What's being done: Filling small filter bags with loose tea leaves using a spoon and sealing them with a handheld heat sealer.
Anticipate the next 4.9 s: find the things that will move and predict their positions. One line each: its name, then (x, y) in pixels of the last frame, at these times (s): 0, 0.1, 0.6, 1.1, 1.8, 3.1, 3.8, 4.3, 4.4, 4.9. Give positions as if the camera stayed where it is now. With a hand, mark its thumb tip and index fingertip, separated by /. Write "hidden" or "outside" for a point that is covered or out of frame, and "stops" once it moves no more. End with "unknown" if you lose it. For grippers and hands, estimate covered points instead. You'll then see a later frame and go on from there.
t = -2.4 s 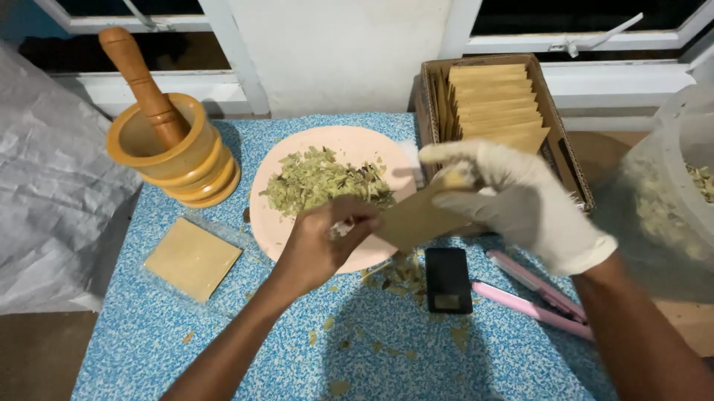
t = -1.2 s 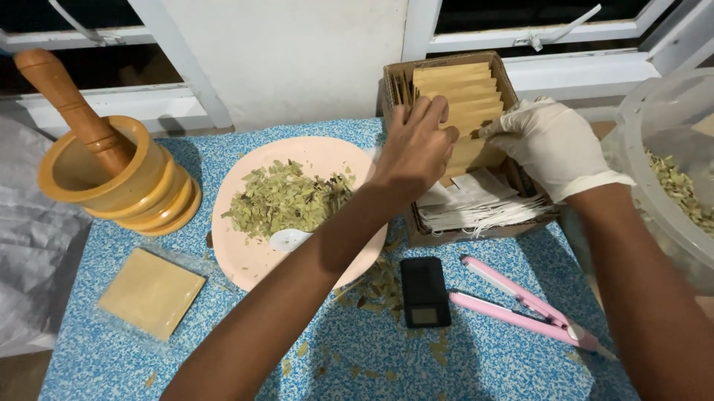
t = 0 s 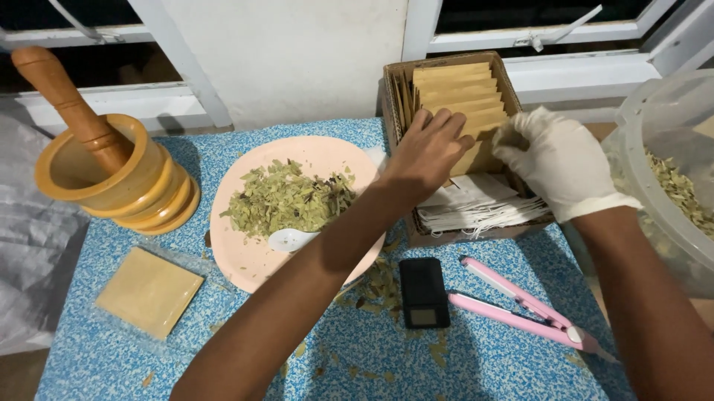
brown paper envelope: (477, 154) (480, 154) (482, 153) (484, 148) (461, 166) stops
white filter tea bag: hidden hidden hidden (493, 166) (356, 234) (335, 268) (339, 262) (342, 260) stops
left hand: (450, 161)/(473, 141) (450, 160)/(472, 142) (447, 160)/(472, 145) (446, 166)/(473, 139) (338, 246)/(345, 248) (324, 275)/(325, 276) stops
right hand: (499, 151)/(500, 152) (489, 177)/(485, 169) (488, 192)/(504, 193) (487, 161)/(504, 166) (366, 262)/(357, 229) (335, 295)/(336, 296) (307, 287)/(307, 272) (331, 287)/(328, 273) (317, 288)/(316, 272) (335, 285)/(335, 267)

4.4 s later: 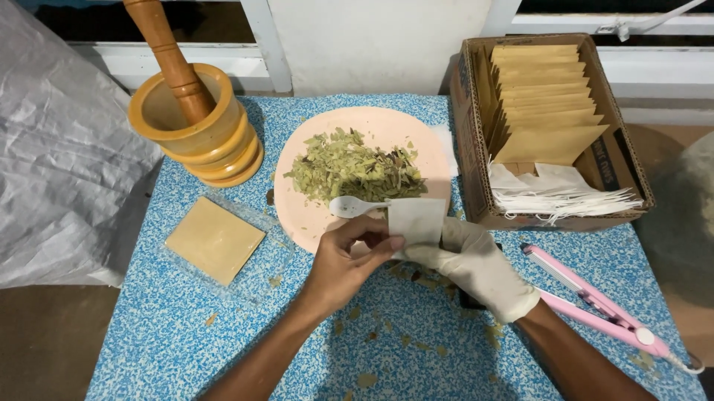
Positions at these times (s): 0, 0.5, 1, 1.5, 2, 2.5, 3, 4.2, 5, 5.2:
white filter tea bag: (415, 225) (408, 223) (405, 240) (402, 257) (401, 270) (403, 258) (407, 250) (412, 258) stops
left hand: (401, 245)/(396, 238) (398, 242)/(393, 240) (402, 249)/(393, 248) (405, 257)/(396, 252) (399, 278)/(383, 282) (406, 259)/(395, 239) (409, 258)/(406, 244) (399, 248)/(404, 219) (393, 249)/(398, 243) (390, 252)/(400, 246)
right hand: (391, 250)/(388, 235) (404, 251)/(401, 234) (411, 240)/(411, 235) (416, 252)/(414, 249) (414, 270)/(411, 252) (418, 261)/(411, 258) (408, 261)/(419, 265) (408, 262)/(401, 249) (419, 264)/(407, 248) (424, 252)/(419, 232)

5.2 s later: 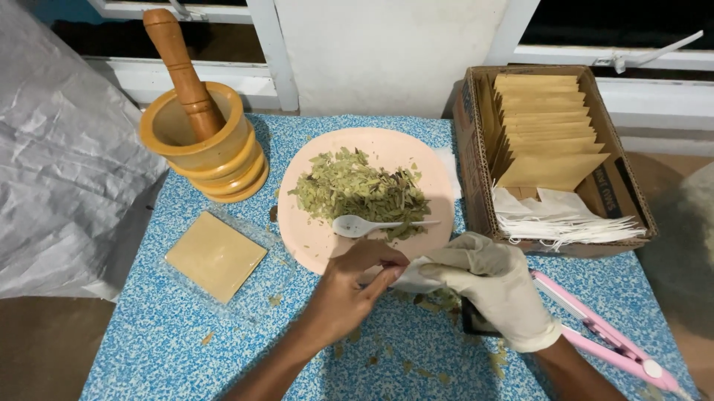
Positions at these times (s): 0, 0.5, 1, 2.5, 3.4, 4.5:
white filter tea bag: (417, 276) (426, 280) (424, 279) (419, 259) (415, 257) (420, 281)
pink handheld heat sealer: (597, 335) (597, 335) (597, 335) (563, 317) (471, 261) (449, 265)
left hand: (394, 272)/(404, 267) (398, 275)/(405, 271) (410, 277)/(410, 247) (395, 264)/(397, 251) (393, 262)/(397, 250) (404, 276)/(407, 269)
right hand: (428, 274)/(423, 254) (433, 278)/(433, 251) (419, 271)/(416, 257) (546, 345)/(567, 286) (453, 298)/(471, 218) (433, 291)/(452, 262)

